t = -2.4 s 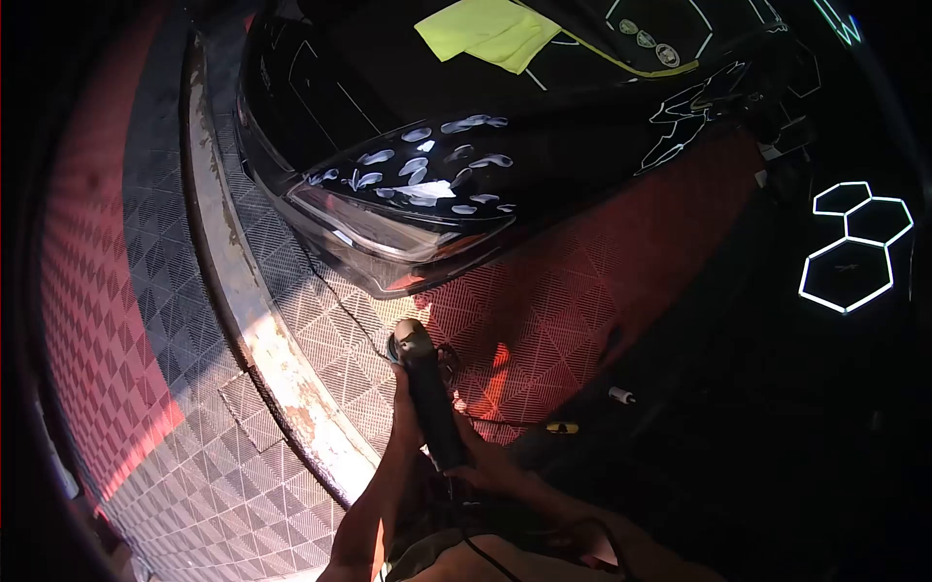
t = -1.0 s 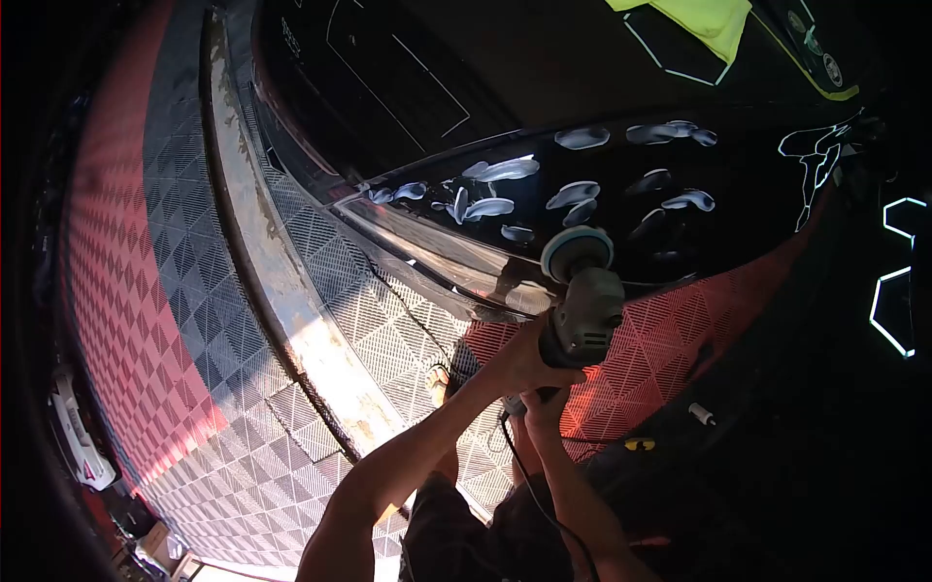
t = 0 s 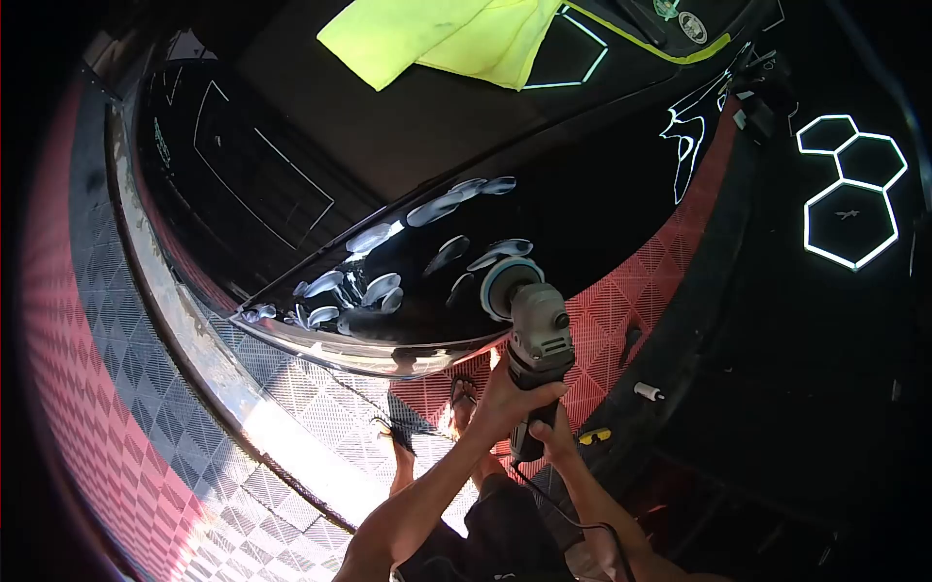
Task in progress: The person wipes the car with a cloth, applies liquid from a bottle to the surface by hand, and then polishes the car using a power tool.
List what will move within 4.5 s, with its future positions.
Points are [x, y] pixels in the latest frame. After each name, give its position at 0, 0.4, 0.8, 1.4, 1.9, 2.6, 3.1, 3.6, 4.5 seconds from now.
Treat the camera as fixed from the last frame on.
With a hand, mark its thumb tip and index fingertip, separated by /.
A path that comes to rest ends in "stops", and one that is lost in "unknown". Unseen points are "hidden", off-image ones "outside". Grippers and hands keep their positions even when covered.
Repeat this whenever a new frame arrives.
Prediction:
grey and black corded polisher: [537, 349] [552, 280] [460, 301] [319, 368] [270, 376] [395, 366] [526, 310] [485, 378] [333, 388]
left hand: [562, 388]/[545, 354] [587, 308]/[558, 269] [491, 323]/[479, 298] [304, 395]/[320, 370] [257, 399]/[280, 372] [383, 409]/[418, 356] [540, 337]/[552, 299] [498, 408]/[509, 376] [339, 431]/[350, 385]
right hand: [531, 424]/[525, 395] [564, 355]/[535, 335] [488, 384]/[480, 362] [349, 435]/[370, 391] [293, 436]/[314, 381] [417, 438]/[446, 368] [538, 385]/[553, 338] [496, 446]/[494, 402] [341, 443]/[357, 393]

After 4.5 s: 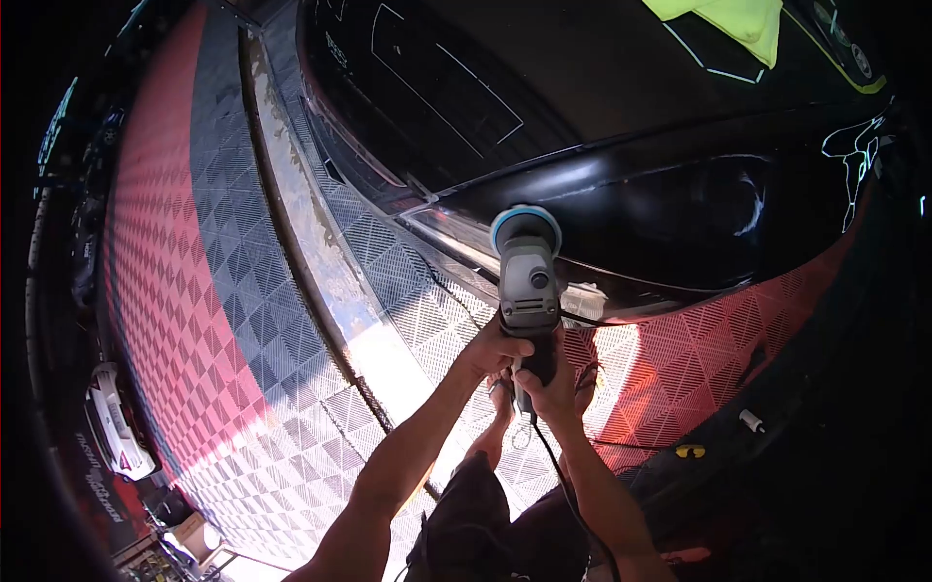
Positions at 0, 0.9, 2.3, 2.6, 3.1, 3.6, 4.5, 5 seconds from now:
grey and black corded polisher: [529, 310] [481, 284] [685, 321] [705, 325] [701, 340] [681, 344] [740, 334] [671, 334]
left hand: [528, 359]/[549, 311] [450, 314]/[512, 279] [718, 355]/[719, 325] [727, 366]/[714, 324] [717, 382]/[711, 357] [698, 387]/[695, 352] [761, 372]/[751, 347] [687, 377]/[685, 339]
right hand: [517, 375]/[546, 324] [490, 365]/[525, 324] [675, 402]/[676, 364] [691, 396]/[675, 348] [684, 397]/[647, 355] [653, 393]/[618, 354] [718, 381]/[676, 354] [644, 397]/[638, 361]

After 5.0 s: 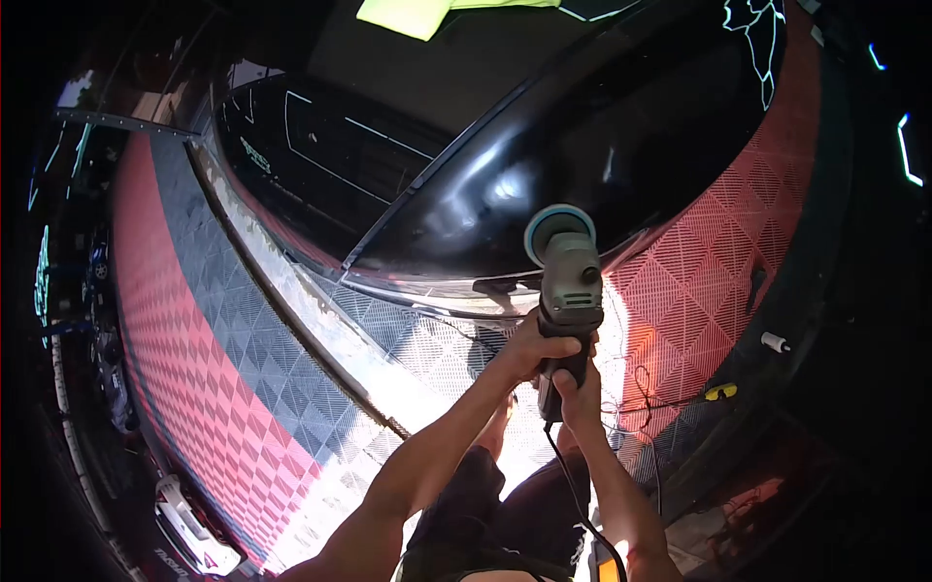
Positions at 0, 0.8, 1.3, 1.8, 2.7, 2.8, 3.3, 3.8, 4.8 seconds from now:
grey and black corded polisher: [568, 308] [555, 312] [462, 329] [534, 324] [621, 239] [615, 244] [602, 266] [573, 281] [487, 323]
left hand: [575, 350]/[583, 309] [549, 348]/[566, 307] [444, 371]/[486, 319] [534, 378]/[562, 310] [630, 257]/[646, 233] [622, 258]/[642, 232] [604, 289]/[624, 255] [576, 313]/[602, 279] [481, 365]/[507, 309]
right hand: [552, 376]/[566, 339] [537, 375]/[570, 330] [484, 398]/[519, 355] [565, 394]/[590, 337] [651, 325]/[663, 269] [656, 385]/[677, 296] [662, 412]/[642, 372] [603, 385]/[624, 309] [531, 386]/[535, 325]

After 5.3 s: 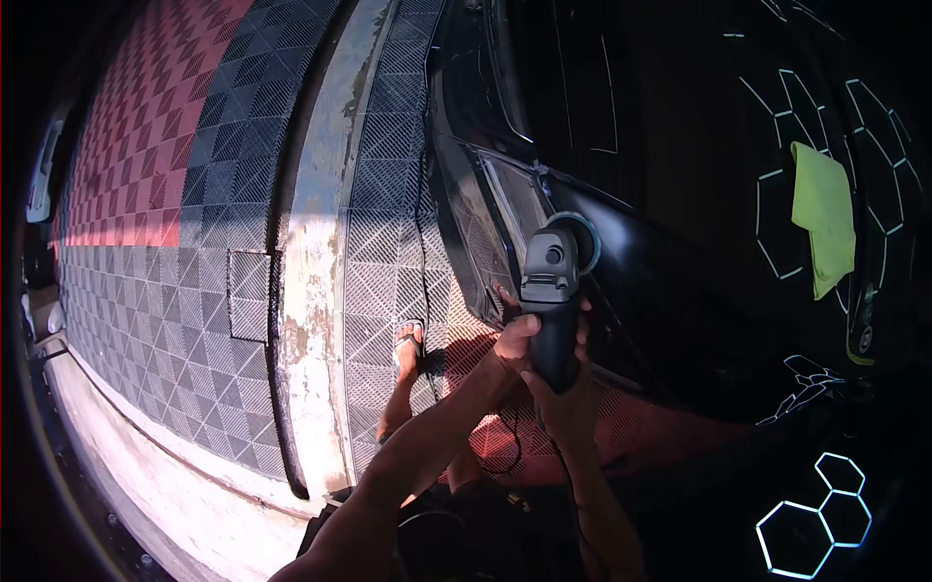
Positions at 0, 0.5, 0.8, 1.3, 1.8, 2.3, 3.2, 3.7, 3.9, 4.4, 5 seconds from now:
grey and black corded polisher: [552, 295] [533, 262] [529, 250] [548, 262] [619, 311] [564, 304] [660, 336] [742, 384] [757, 390] [711, 396] [736, 410]
left hand: [532, 322]/[587, 305] [508, 276]/[570, 267] [504, 259]/[565, 256] [530, 272]/[585, 270] [625, 318]/[639, 325] [547, 325]/[599, 304] [678, 367]/[688, 345] [756, 403]/[748, 391] [770, 407]/[759, 399] [727, 424]/[723, 404] [750, 429]/[745, 419]
right hand: [529, 376]/[571, 344] [513, 343]/[558, 313] [506, 331]/[551, 303] [519, 343]/[557, 319] [570, 383]/[589, 363] [537, 384]/[577, 355] [619, 407]/[634, 378] [711, 432]/[695, 417] [732, 434]/[706, 420] [679, 447]/[666, 431] [718, 454]/[692, 437]

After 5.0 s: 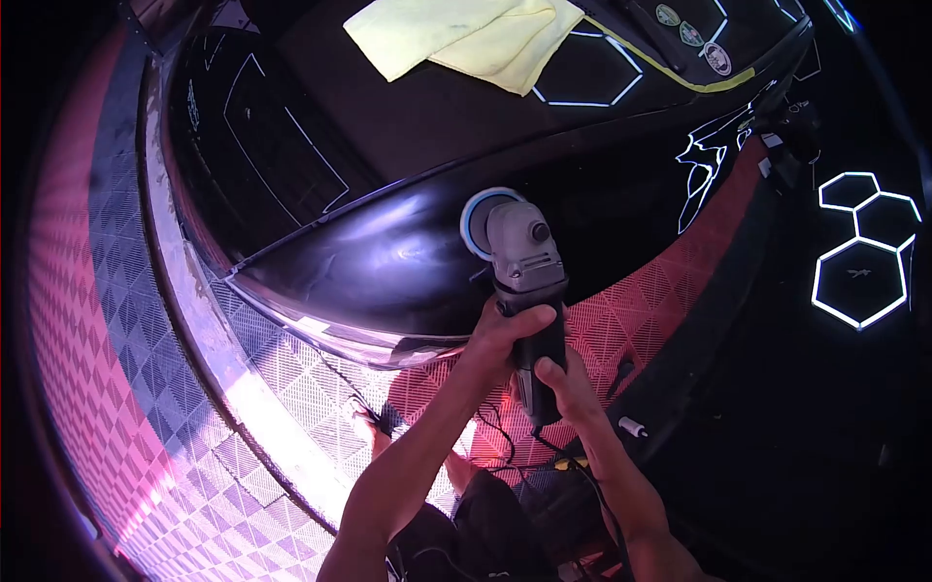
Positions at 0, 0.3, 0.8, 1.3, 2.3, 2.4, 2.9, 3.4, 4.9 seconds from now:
grey and black corded polisher: [529, 295] [507, 312] [471, 361] [458, 378] [393, 375] [392, 375] [350, 368] [488, 364] [423, 293]
left hand: [547, 308]/[554, 293] [521, 334]/[536, 314] [487, 399]/[506, 369] [480, 420]/[490, 386] [399, 423]/[411, 388] [399, 422]/[411, 386] [351, 421]/[375, 387] [494, 400]/[501, 375] [420, 320]/[450, 291]
right hand: [540, 360]/[526, 353] [523, 382]/[517, 370] [481, 431]/[487, 403] [449, 444]/[457, 399] [362, 431]/[374, 391] [357, 428]/[372, 390] [330, 427]/[357, 396] [467, 429]/[448, 407] [450, 374]/[457, 358]

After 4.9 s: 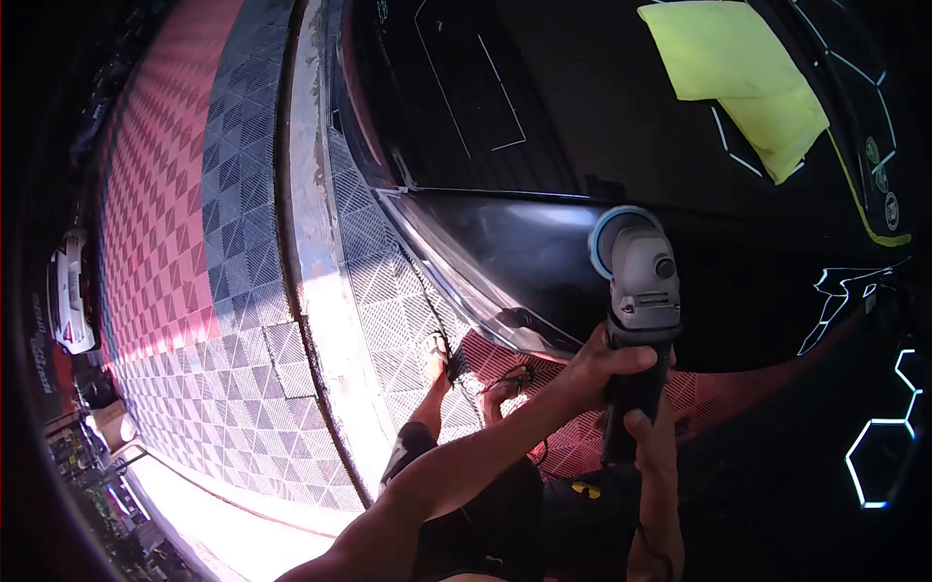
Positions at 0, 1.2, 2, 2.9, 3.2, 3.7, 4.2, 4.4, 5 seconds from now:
grey and black corded polisher: [641, 323] [471, 291] [450, 303] [404, 274] [404, 270] [423, 278] [422, 261] [463, 291] [486, 318]
left hand: [651, 360]/[668, 335] [441, 307]/[490, 295] [415, 324]/[470, 294] [375, 291]/[427, 264] [374, 288]/[428, 262] [385, 294]/[440, 269] [388, 282]/[447, 261] [423, 305]/[477, 291] [449, 341]/[503, 320]
right hand: [632, 410]/[622, 387] [471, 431]/[479, 374] [471, 412]/[459, 362] [428, 378]/[419, 332] [423, 379]/[417, 331] [434, 387]/[459, 330] [421, 347]/[457, 318] [442, 372]/[471, 355] [477, 387]/[512, 363]

